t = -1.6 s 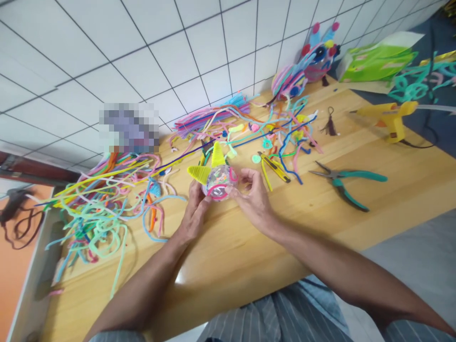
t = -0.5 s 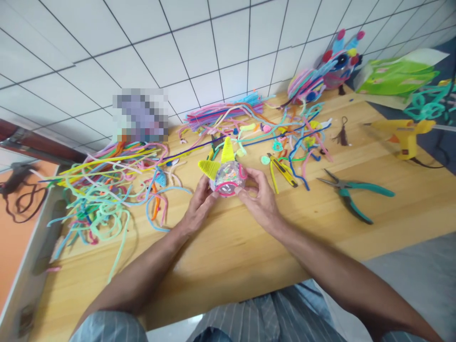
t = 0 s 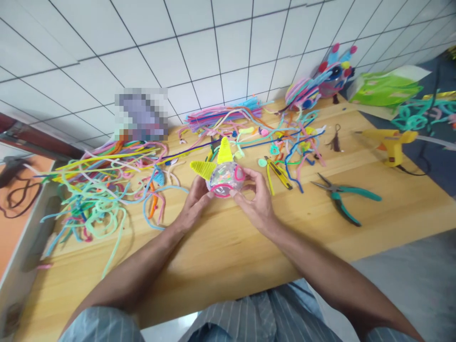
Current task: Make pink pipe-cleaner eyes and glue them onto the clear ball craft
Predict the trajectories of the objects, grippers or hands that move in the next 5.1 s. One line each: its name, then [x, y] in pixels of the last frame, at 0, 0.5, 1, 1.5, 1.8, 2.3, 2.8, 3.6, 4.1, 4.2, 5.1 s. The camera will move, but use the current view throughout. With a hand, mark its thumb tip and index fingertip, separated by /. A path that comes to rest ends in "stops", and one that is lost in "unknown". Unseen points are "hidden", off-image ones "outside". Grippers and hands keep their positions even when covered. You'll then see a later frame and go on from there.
pink pipe-cleaner loop: [221, 190] [223, 188] [224, 187] [225, 187] [227, 185] [226, 188] [226, 188] [229, 185] stops
right hand: [230, 190]/[241, 170] [227, 191]/[245, 166] [228, 191]/[245, 166] [230, 190]/[245, 167] [229, 191]/[245, 167] [230, 191]/[246, 168] [230, 191]/[245, 168] [233, 185]/[243, 167] [235, 184]/[245, 164] [236, 185]/[240, 167] [234, 189]/[229, 179]

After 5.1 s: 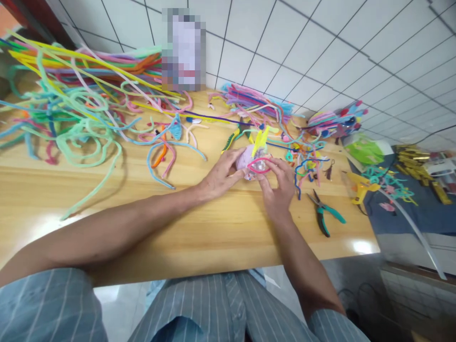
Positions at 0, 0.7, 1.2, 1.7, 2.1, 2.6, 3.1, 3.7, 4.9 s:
clear ball craft with yellow ears: [253, 161] [252, 160] [251, 164] [244, 166] [240, 168] [245, 160] [268, 142] [307, 116] [265, 90]
pink pipe-cleaner loop: [258, 166] [251, 179] [300, 158] [297, 163] [297, 166] [308, 172] [312, 195] [309, 158] [273, 140]
left hand: [247, 173]/[250, 149] [251, 182]/[240, 152] [243, 175]/[241, 153] unknown
right hand: [259, 173]/[262, 162] [264, 181]/[253, 178] [311, 157]/[304, 155] [306, 158]/[291, 160] [310, 162]/[288, 165] [328, 167]/[297, 170] [342, 187]/[308, 178] [332, 149]/[306, 150] [293, 129]/[283, 132]

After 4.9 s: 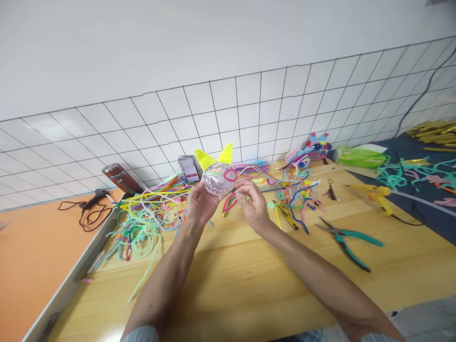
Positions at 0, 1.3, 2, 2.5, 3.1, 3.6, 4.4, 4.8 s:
clear ball craft with yellow ears: [219, 179] [220, 181] [221, 181] [222, 183] [223, 183] [231, 185] [236, 190] [237, 190]
pink pipe-cleaner loop: [229, 202] [231, 201] [232, 202] [231, 202] [231, 203] [240, 193] stops
left hand: [207, 179]/[214, 169] [209, 182]/[216, 170] [210, 184]/[216, 174] [210, 185]/[218, 172] [211, 186]/[219, 172] [223, 191]/[218, 179] [232, 196]/[225, 181] [229, 195]/[225, 181]
right hand: [237, 192]/[235, 195] [239, 191]/[237, 194] [239, 192]/[238, 194] [239, 193]/[238, 195] [239, 193]/[238, 197] [248, 186]/[247, 186] [247, 187]/[243, 189] [247, 187]/[244, 189]

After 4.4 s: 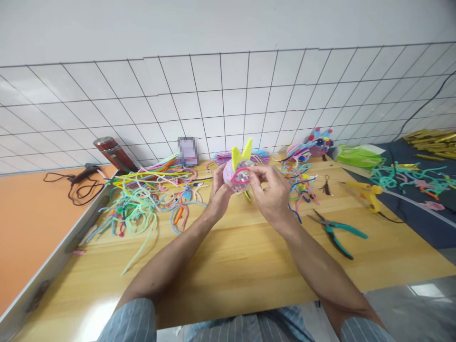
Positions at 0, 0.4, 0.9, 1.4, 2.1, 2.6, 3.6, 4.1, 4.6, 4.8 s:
right hand: [252, 172]/[248, 174] [252, 172]/[248, 173] [252, 171]/[250, 173] [245, 176]/[238, 170] [244, 183]/[241, 172] [245, 181]/[241, 172] [244, 184]/[242, 174] [244, 186]/[242, 175] [244, 186]/[258, 151] [248, 186]/[258, 153]

